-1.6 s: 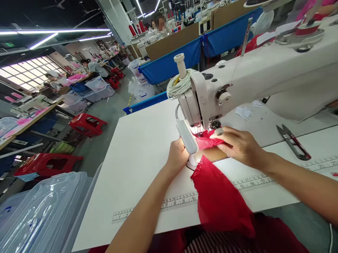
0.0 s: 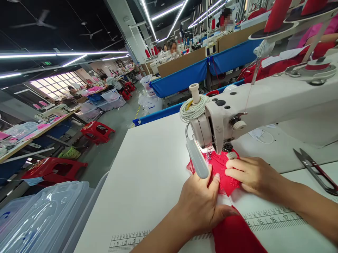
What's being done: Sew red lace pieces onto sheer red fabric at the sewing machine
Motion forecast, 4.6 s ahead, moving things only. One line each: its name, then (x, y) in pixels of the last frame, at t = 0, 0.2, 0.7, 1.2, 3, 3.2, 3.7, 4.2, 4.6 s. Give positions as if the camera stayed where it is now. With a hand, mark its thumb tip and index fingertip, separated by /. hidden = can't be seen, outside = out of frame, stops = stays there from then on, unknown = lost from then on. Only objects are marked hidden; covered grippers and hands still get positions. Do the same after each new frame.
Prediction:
red lace piece: (222, 172) (221, 172) (223, 173) (221, 171) (215, 160) (215, 159) (217, 166) stops
left hand: (243, 217)/(219, 182) (242, 217)/(217, 186) (250, 221)/(222, 179) (247, 216)/(219, 176) (208, 180)/(215, 182) (208, 173)/(219, 175) (212, 174)/(216, 178) (214, 183)/(216, 184) (245, 220)/(221, 184)
right hand: (243, 173)/(235, 182) (242, 174)/(233, 183) (242, 171)/(231, 180) (244, 171)/(231, 178) (224, 173)/(220, 173) (223, 167)/(221, 170) (223, 175)/(222, 167) (238, 167)/(232, 175) (239, 168)/(233, 177)

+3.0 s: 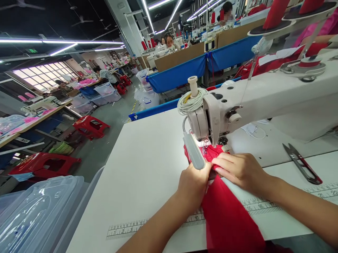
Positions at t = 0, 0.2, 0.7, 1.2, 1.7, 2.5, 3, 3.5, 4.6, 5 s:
red lace piece: (210, 154) (210, 153) (213, 160) (213, 158) (213, 159) (213, 157) (209, 153) (209, 151) (203, 151) (202, 149)
left hand: (203, 173)/(210, 174) (203, 166)/(214, 167) (207, 167)/(211, 170) (209, 175)/(210, 177) (236, 206)/(215, 176) (234, 189)/(211, 165) (229, 188)/(208, 159) (237, 195)/(212, 163) (230, 191)/(209, 159) (228, 188)/(210, 160)
right hand: (219, 165)/(215, 165) (218, 160)/(215, 163) (218, 167)/(217, 160) (232, 160)/(225, 168) (232, 161)/(227, 169) (229, 154)/(229, 166) (227, 153)/(220, 158) (223, 165)/(213, 166) (222, 159)/(214, 162) (222, 158)/(217, 163)

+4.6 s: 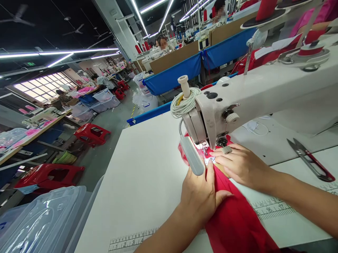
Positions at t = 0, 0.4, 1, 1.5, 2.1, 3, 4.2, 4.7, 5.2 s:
red lace piece: (203, 153) (202, 151) (201, 152) (183, 148) (182, 160) (193, 169) (183, 181) (184, 179) (186, 178)
left hand: (235, 194)/(210, 161) (233, 191)/(211, 162) (229, 188)/(212, 162) (212, 173)/(198, 155) (181, 159)/(180, 153) (186, 151)/(181, 155) (184, 160)/(189, 158) unknown
right hand: (223, 161)/(216, 164) (223, 160)/(219, 165) (225, 160)/(221, 165) (222, 159)/(215, 161) (207, 185)/(195, 180) (204, 184)/(205, 194) (207, 168)/(212, 176) unknown

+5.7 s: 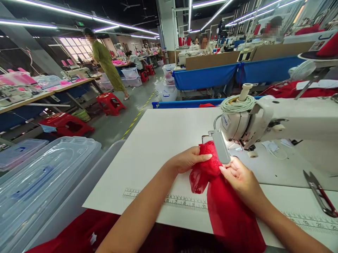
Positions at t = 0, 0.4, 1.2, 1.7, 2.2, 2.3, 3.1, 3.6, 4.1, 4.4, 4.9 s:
red lace piece: (205, 165) (202, 168) (216, 125) stops
sheer red fabric panel: (230, 212) (230, 212) (231, 206) (231, 202) (234, 205) (236, 207) (253, 215) (253, 215) (249, 199) (246, 210) (247, 212)
left hand: (216, 156)/(214, 163) (214, 155)/(211, 161) (202, 153)/(203, 144) (214, 205)/(215, 195) (217, 201)/(212, 188) (217, 202)/(220, 186) (261, 228)/(268, 228) (244, 190)/(249, 207) (221, 187)/(217, 169) (226, 191)/(228, 188) (236, 180)/(230, 188)

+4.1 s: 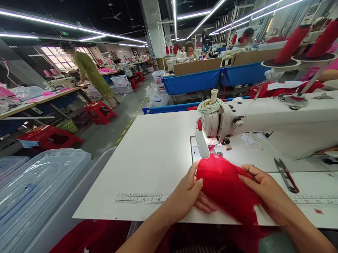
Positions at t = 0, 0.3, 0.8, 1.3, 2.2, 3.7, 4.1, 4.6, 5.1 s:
sheer red fabric panel: (228, 188) (227, 198) (227, 199) (226, 198) (222, 200) (229, 186) stops
left hand: (204, 180)/(202, 165) (209, 183)/(212, 181) (218, 173)/(214, 181) (212, 177)/(208, 180) (209, 177)/(209, 175) (207, 164)/(207, 165) (209, 160)/(202, 164) (216, 158)/(202, 156) (216, 159)/(202, 158)
right hand: (235, 176)/(234, 175) (235, 184)/(232, 182) (233, 180)/(235, 190) (219, 173)/(220, 173) (216, 172)/(211, 178) (221, 166)/(210, 161) (220, 166)/(209, 161) (219, 168)/(208, 161) (223, 164)/(214, 159)

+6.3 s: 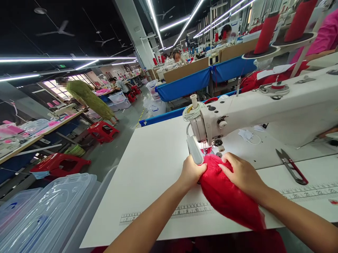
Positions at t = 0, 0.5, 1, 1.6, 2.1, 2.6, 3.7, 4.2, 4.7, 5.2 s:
sheer red fabric panel: (229, 193) (228, 198) (231, 197) (233, 199) (237, 200) (238, 201) (240, 191) (241, 189) (240, 196) (232, 200)
left hand: (208, 168)/(201, 165) (207, 170)/(201, 167) (205, 161)/(201, 158) (209, 165)/(205, 172) (215, 166)/(211, 170) (217, 175)/(217, 179) (210, 175)/(214, 176) (208, 167)/(210, 170) (210, 168)/(206, 175) (200, 172)/(198, 173)
right hand: (222, 164)/(225, 167) (219, 170)/(209, 171) (221, 170)/(206, 164) (219, 170)/(207, 165) (216, 173)/(205, 160) (221, 165)/(211, 162) (210, 165)/(218, 170) unknown

